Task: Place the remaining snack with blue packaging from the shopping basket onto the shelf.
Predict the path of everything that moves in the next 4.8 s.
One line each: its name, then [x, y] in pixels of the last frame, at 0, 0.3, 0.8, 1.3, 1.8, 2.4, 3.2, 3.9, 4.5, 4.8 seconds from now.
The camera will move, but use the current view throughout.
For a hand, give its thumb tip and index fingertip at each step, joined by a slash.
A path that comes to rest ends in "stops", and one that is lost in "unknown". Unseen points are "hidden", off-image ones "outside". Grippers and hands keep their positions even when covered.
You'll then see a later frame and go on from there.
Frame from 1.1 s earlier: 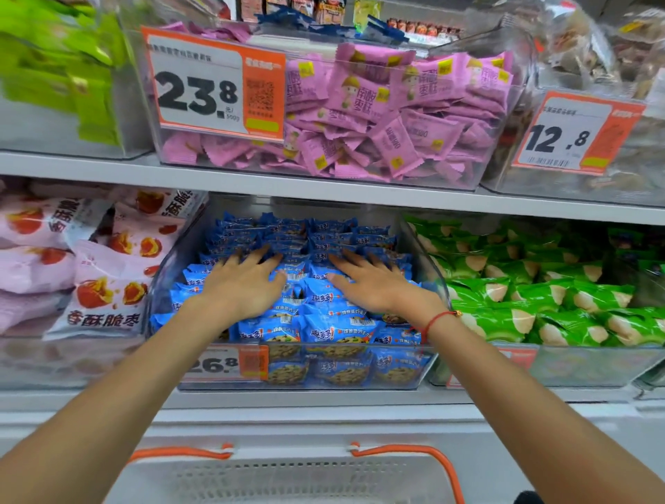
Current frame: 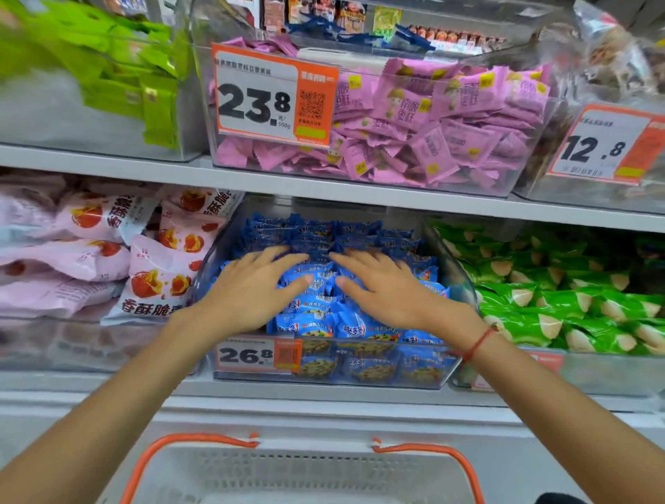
blue cookie packet: [431, 293] [431, 293] [424, 302] [418, 310] [413, 303] [418, 308] [406, 303] stops
left hand: [308, 274]/[306, 249] [297, 294]/[300, 267] [300, 290]/[301, 257] [403, 294]/[403, 276] [390, 269]/[387, 243] [340, 272]/[342, 243] [507, 301]/[488, 266] [604, 306]/[576, 293] [583, 325]/[573, 315] [577, 325]/[571, 314]
right hand: [339, 276]/[332, 248] [330, 298]/[338, 261] [368, 275]/[365, 246] [432, 303]/[400, 272] [418, 308]/[405, 256] [404, 290]/[396, 254] [512, 303]/[509, 278] [651, 330]/[626, 310] [622, 321]/[610, 313] [611, 327]/[610, 329]

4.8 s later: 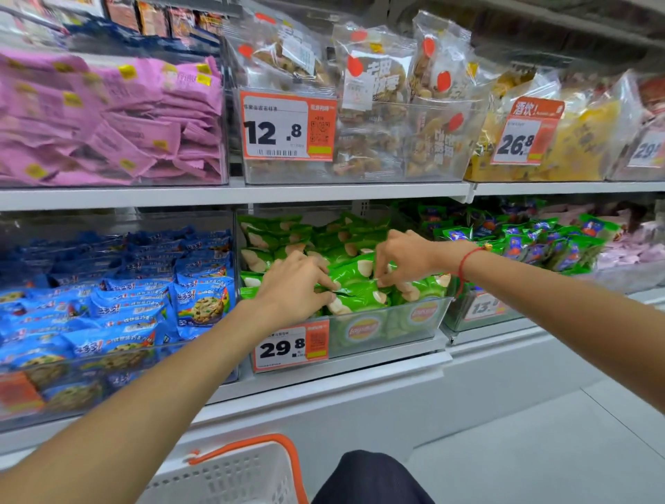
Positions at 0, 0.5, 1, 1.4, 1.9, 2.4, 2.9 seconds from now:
green snack packet: [400, 268] [391, 265] [389, 267] [389, 265] [395, 263] [401, 266] [386, 251]
left hand: [339, 290]/[343, 281] [342, 284]/[333, 295] [337, 282]/[335, 292] [337, 284]/[334, 293] [352, 281]/[346, 292] [374, 288]/[357, 294] [307, 270]/[288, 253]
right hand: [380, 285]/[384, 287] [403, 288]/[397, 287] [392, 277]/[397, 283] [394, 287]/[396, 284] [389, 267]/[387, 266] [393, 287]/[389, 278] [369, 260]/[369, 249]

